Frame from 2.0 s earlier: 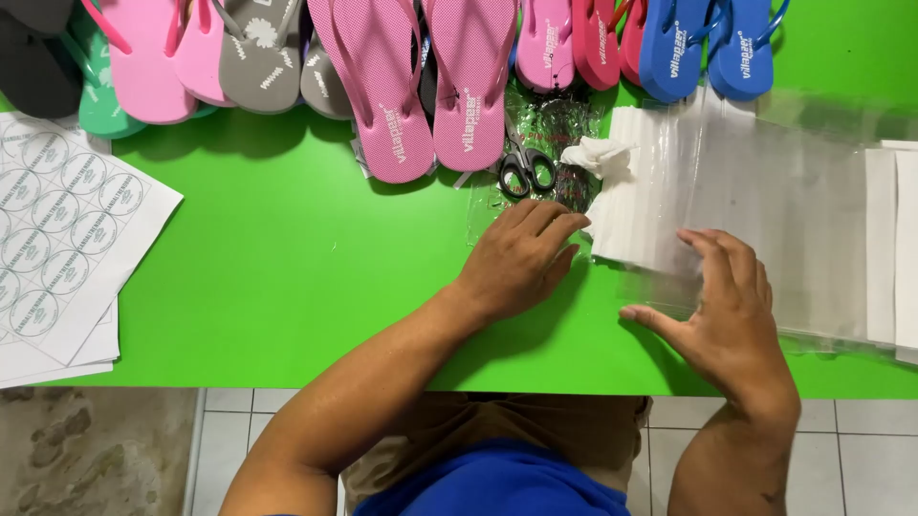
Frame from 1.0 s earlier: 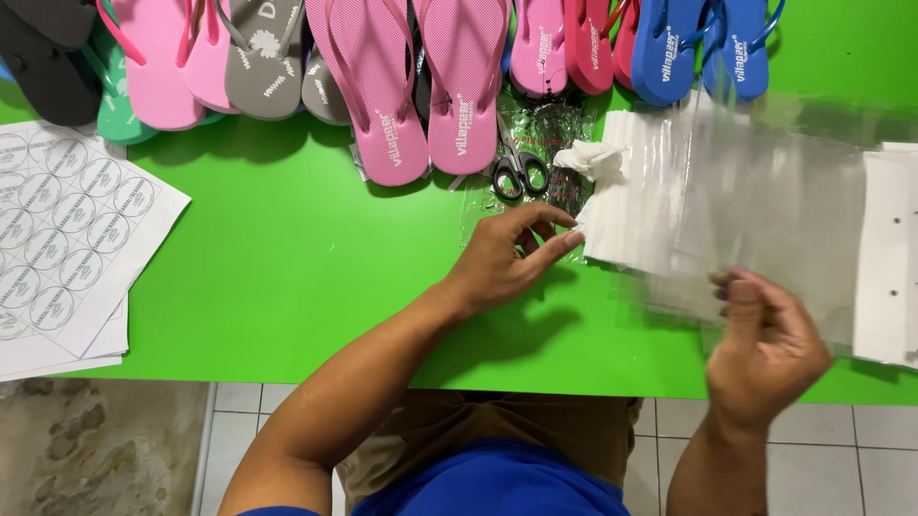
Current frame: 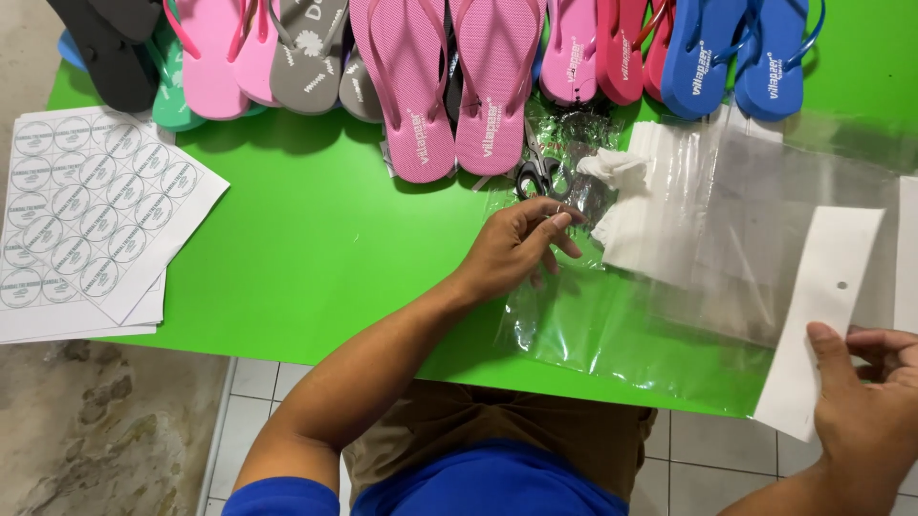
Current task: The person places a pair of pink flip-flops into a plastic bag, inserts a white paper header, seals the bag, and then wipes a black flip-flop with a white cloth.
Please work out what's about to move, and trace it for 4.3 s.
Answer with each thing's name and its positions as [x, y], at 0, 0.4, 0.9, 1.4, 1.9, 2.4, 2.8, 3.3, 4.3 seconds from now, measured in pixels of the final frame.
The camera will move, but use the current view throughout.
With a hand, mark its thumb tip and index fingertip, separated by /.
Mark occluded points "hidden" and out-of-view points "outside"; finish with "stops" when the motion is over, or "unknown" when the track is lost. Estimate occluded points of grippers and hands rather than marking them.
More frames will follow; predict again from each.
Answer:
clear plastic bag with white header: [681, 287] [686, 264] [443, 269] [367, 253] [360, 258] [367, 251] stops
pair of pink flip-flops: [450, 63] [450, 63] [450, 63] [450, 63] [450, 63] [450, 63] [450, 63] [453, 50] [534, 52]
left hand: [566, 222]/[582, 223] [512, 188]/[522, 203] [317, 204]/[319, 213] [331, 217]/[299, 180] [405, 273]/[372, 220] [379, 120]/[381, 96] [410, 111]/[381, 105] [421, 115]/[395, 110] [507, 147]/[480, 129]
right hand: [821, 323]/[854, 341] [845, 311]/[864, 317] [602, 296]/[601, 323] [500, 258]/[512, 279] [479, 281]/[480, 250] [483, 287]/[485, 251] [515, 182]/[540, 144] [514, 133]/[528, 110] [569, 161]/[576, 152]

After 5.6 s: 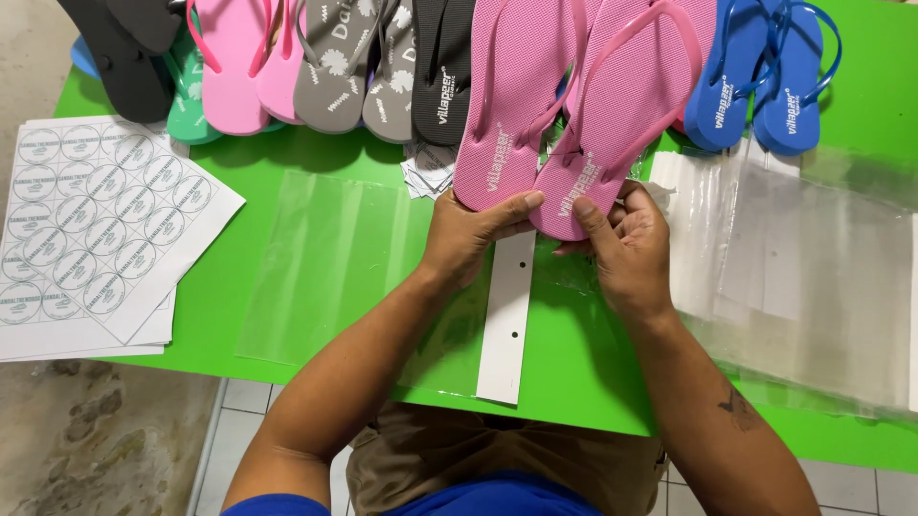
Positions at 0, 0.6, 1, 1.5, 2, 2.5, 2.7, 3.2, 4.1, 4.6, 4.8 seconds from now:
clear plastic bag with white header: [384, 280] [384, 280] [384, 280] [384, 280] [384, 280] [384, 280] [384, 280] [400, 293] [394, 291] [420, 286] [435, 293]
pair of pink flip-flops: [581, 89] [626, 168] [627, 170] [602, 176] [605, 185] [657, 143] [690, 135] [693, 137] [689, 288] [665, 335] [629, 323]
left hand: [547, 199]/[529, 183] [515, 249]/[518, 213] [511, 178]/[521, 173] [492, 163]/[490, 149] [493, 165]/[491, 151] [465, 146]/[450, 128] [541, 260]/[494, 193] [511, 276]/[485, 208] [488, 271]/[479, 209] [521, 272]/[510, 211] [542, 288]/[534, 218]
right hand: [583, 195]/[592, 188] [822, 148]/[741, 138] [758, 137]/[738, 162] [718, 152]/[716, 129] [687, 176]/[690, 148] [733, 151]/[744, 148] [771, 142]/[782, 146] [778, 143]/[785, 145] [759, 327]/[789, 301] [736, 344]/[754, 329] [713, 332]/[717, 311]

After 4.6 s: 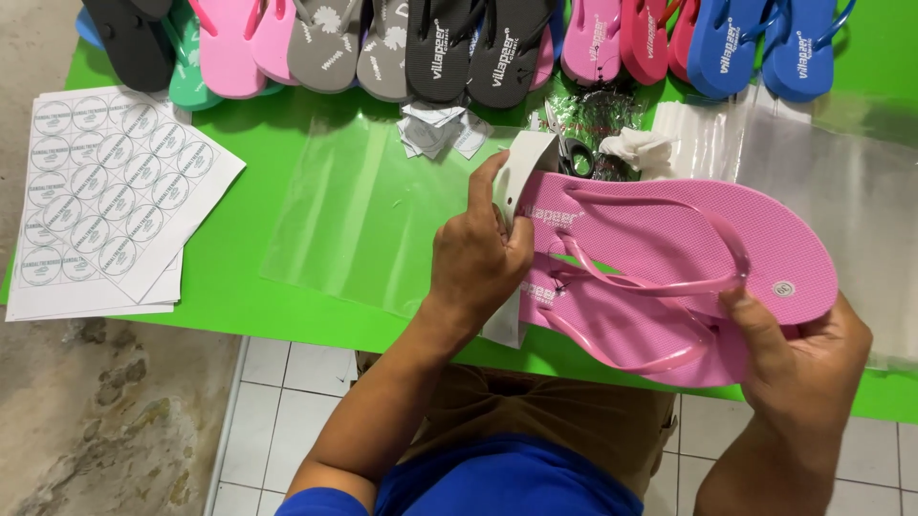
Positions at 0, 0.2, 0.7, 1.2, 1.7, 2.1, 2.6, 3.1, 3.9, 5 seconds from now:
clear plastic bag with white header: [409, 229] [424, 235] [447, 224] [432, 248] [432, 255] [433, 242] [448, 243] [448, 226] [472, 239] [465, 229]
pair of pink flip-flops: [660, 280] [624, 270] [575, 255] [535, 261] [506, 269] [496, 261] [461, 239] [448, 220] [455, 234] [452, 229]
left hand: [515, 222]/[502, 159] [535, 236]/[526, 164] [577, 306]/[526, 221] [531, 339]/[541, 265] [542, 333]/[577, 277] [535, 321]/[560, 272] [587, 336]/[614, 291] [617, 330]/[606, 254] [392, 213]/[389, 185] [317, 202]/[322, 167]
right hand: [732, 285]/[751, 271] [708, 275]/[714, 255] [656, 274]/[662, 255] [613, 300]/[613, 266] [583, 294]/[574, 277] [580, 291]/[575, 287] [600, 279]/[537, 275] [519, 219]/[504, 198] [535, 248]/[521, 216] [563, 277]/[553, 233]

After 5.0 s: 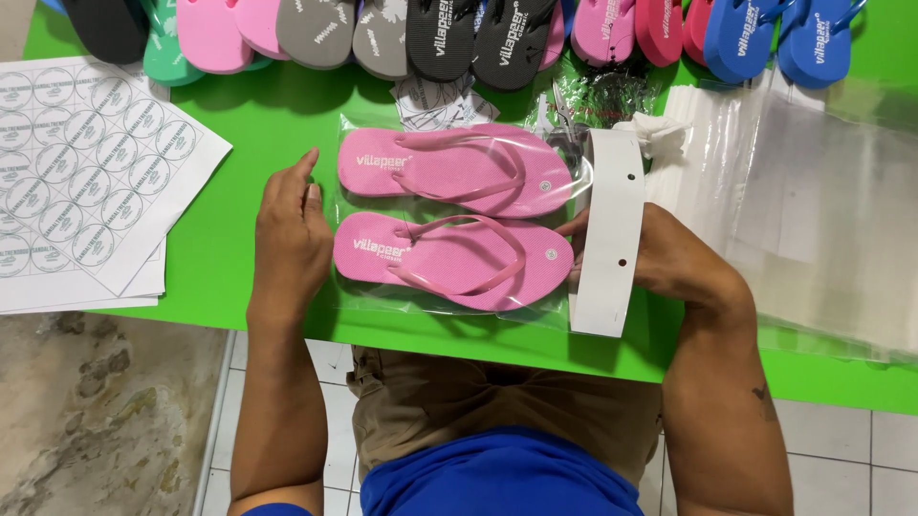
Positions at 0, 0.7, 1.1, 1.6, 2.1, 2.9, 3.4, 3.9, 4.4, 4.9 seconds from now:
left hand: [310, 189]/[316, 151] [403, 213]/[393, 168] [396, 199]/[373, 150] [413, 196]/[382, 139] [403, 199]/[368, 144] [400, 151]/[369, 122] [421, 101]/[412, 123] [428, 95]/[417, 122] [411, 105]/[417, 122] [474, 78]/[465, 74]
right hand: [573, 271]/[561, 224] [552, 222]/[573, 228] [545, 208]/[570, 173] [555, 196]/[570, 173] [595, 188]/[608, 206] [624, 159]/[631, 191] [590, 200]/[619, 222] [591, 199]/[619, 215] [591, 197]/[621, 215] [611, 177]/[643, 178]

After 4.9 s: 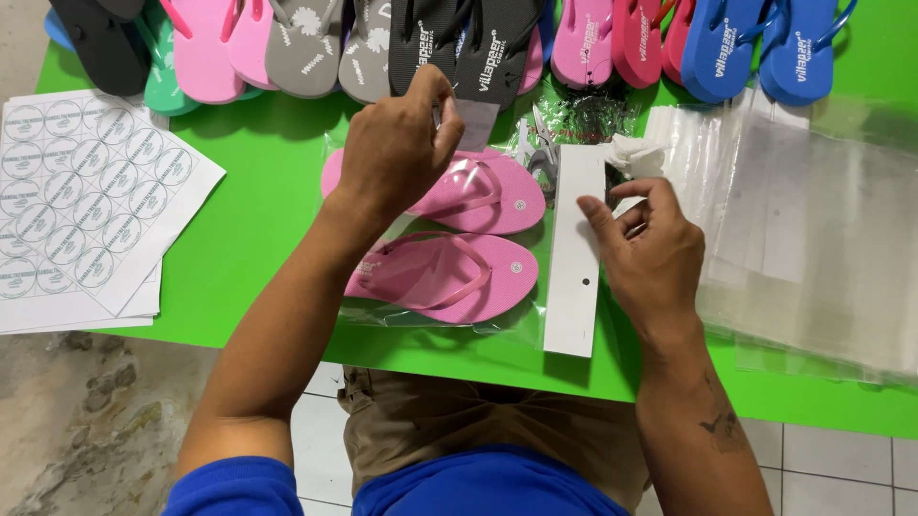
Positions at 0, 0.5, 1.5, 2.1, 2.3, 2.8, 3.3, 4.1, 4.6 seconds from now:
small paper label with round logo: [470, 123] [582, 150] [557, 174] [575, 163] [556, 180] [557, 182] [556, 192] [630, 236] [550, 234]
left hand: [448, 106]/[440, 102] [555, 191]/[567, 163] [545, 177]/[535, 195] [539, 170]/[533, 156] [536, 178]/[533, 183] [536, 181]/[533, 189] [538, 194]/[537, 195] [598, 307]/[585, 270] [609, 399]/[603, 385]
right hand: [584, 199]/[617, 199] [591, 158]/[586, 178] [573, 185]/[578, 210] [597, 163]/[599, 192] [574, 179]/[583, 203] [640, 137]/[620, 172] [573, 182]/[583, 174] [649, 227]/[653, 245] [587, 233]/[580, 247]

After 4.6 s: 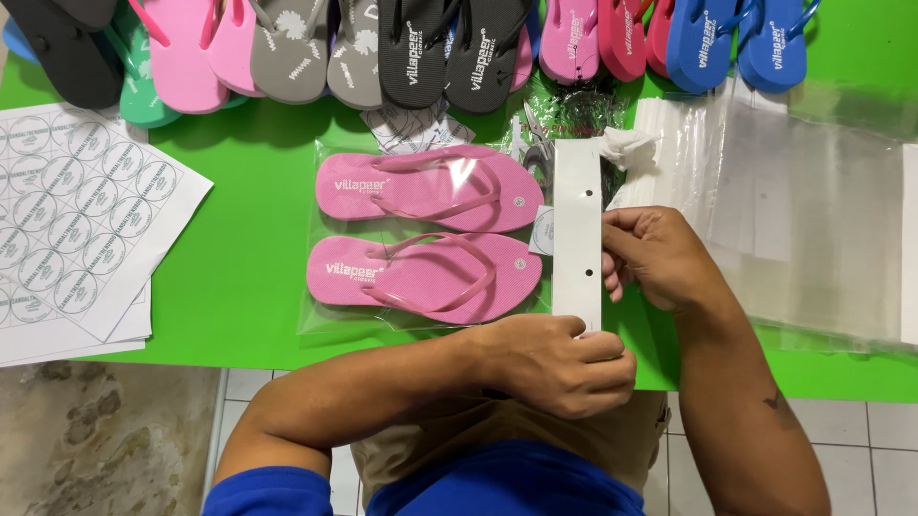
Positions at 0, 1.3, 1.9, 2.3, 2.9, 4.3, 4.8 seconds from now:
clear plastic bag with white header: [452, 239] [452, 239] [460, 246] [487, 256] [533, 240] [537, 257] [541, 246]
pair of pink flip-flops: [426, 234] [426, 234] [435, 245] [461, 269] [527, 258] [533, 272] [536, 266]
small paper label with round logo: [551, 231] [512, 233] [514, 239] [522, 226] [539, 172] [534, 191] [540, 183]
left hand: [626, 390]/[617, 377] [630, 386]/[604, 370] [570, 147]/[561, 108] [541, 113]/[519, 136] [469, 107]/[466, 125] [512, 124]/[502, 145] [466, 123]/[464, 147]
right hand: [587, 228]/[580, 242] [581, 222]/[604, 234] [586, 236]/[605, 186] [598, 188]/[599, 136] [640, 127]/[629, 150] [645, 119]/[622, 153] [660, 114]/[631, 147]

